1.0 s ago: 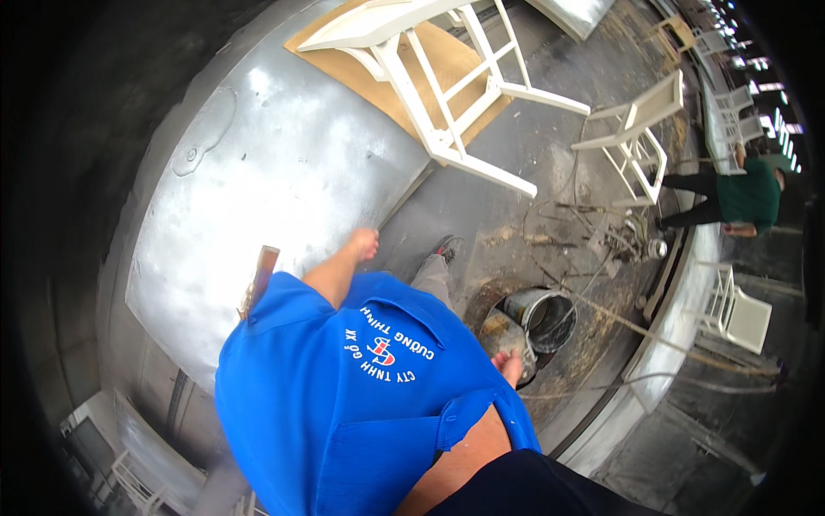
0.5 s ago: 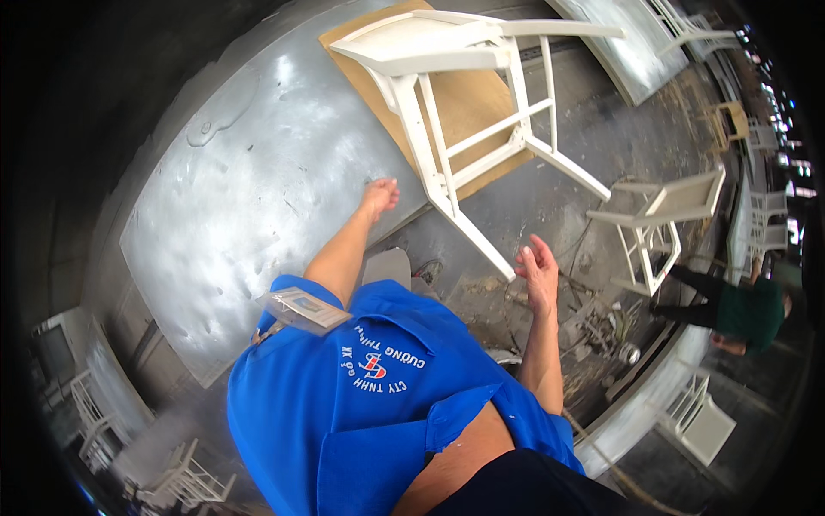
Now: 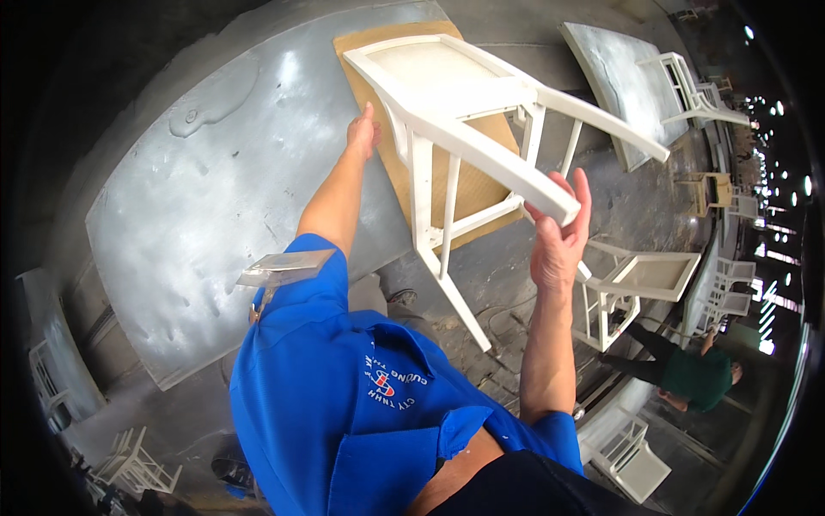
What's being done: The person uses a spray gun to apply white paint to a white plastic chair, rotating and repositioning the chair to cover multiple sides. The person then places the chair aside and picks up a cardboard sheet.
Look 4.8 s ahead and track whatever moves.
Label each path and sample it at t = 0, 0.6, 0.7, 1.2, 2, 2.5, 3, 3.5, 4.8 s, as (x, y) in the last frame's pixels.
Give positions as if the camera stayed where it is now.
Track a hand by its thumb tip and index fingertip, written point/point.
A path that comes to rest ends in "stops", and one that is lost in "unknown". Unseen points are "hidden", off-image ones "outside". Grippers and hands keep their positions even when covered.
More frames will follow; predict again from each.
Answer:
white chair: (470, 135) (484, 143) (489, 146) (488, 148) (249, 68) (235, 140) (169, 178) stops
brown cardboard sheet: (438, 142) (438, 142) (438, 142) (438, 142) (438, 142) (438, 142) (438, 142) (453, 142) (492, 68)
left hand: (369, 103)/(370, 117) (388, 79)/(397, 88) (399, 84)/(406, 90) (380, 96)/(373, 101) unknown
right hand: (540, 218)/(571, 173) (601, 207)/(615, 204) (636, 220)/(646, 217) (739, 185)/(723, 182) (417, 191)/(397, 176) (341, 250)/(341, 250) (418, 232)/(414, 234) (449, 254)/(445, 257) (555, 108)/(539, 95)

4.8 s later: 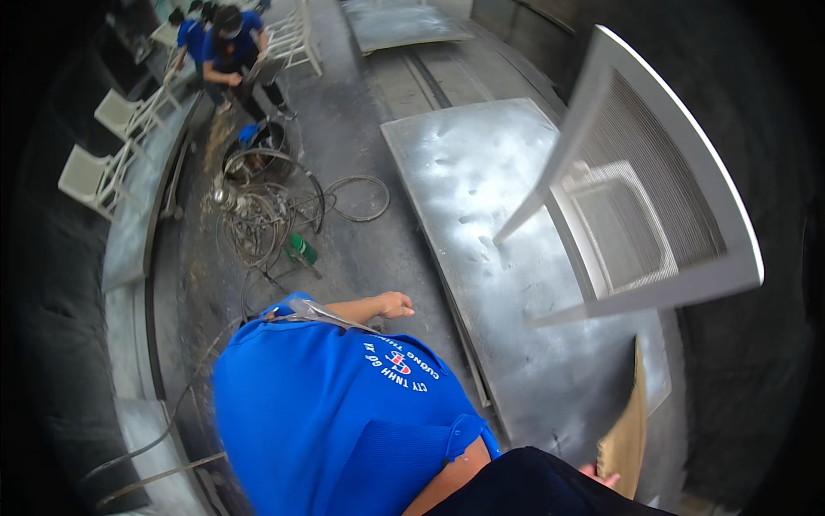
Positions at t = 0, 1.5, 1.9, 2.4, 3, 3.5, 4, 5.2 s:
brown cardboard sheet: (625, 439) hidden (475, 37) (485, 105) (431, 87) (408, 81) (383, 56) (389, 41)
left hand: (412, 315)/(407, 309) (332, 272)/(334, 278) (335, 246)/(337, 252) (354, 140)/(355, 147) (389, 75)/(400, 89) (367, 56)/(373, 61) (336, 26)/(344, 29) (362, 52)/(361, 55)

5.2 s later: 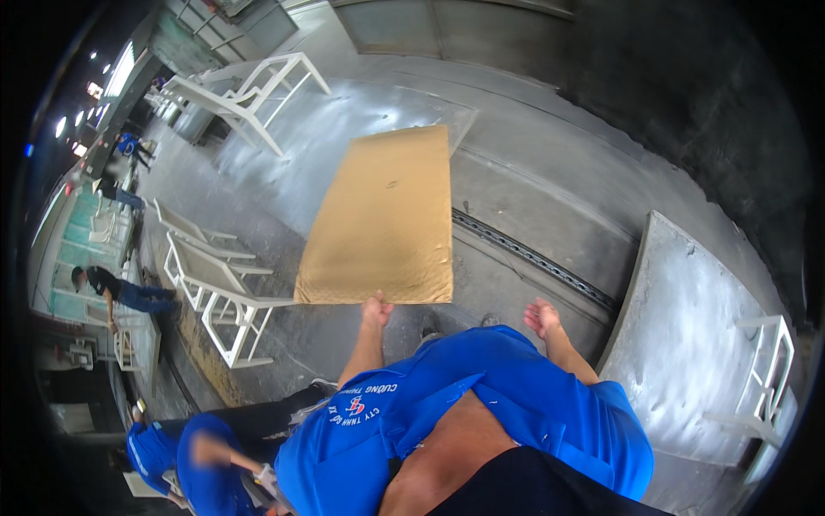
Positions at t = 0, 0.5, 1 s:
brown cardboard sheet: (384, 217) (366, 186) (380, 181)
left hand: (380, 288)/(378, 289) (322, 239)/(321, 239) (357, 276)/(353, 267)
right hand: (533, 298)/(530, 299) (508, 316)/(509, 316) (504, 343)/(509, 343)

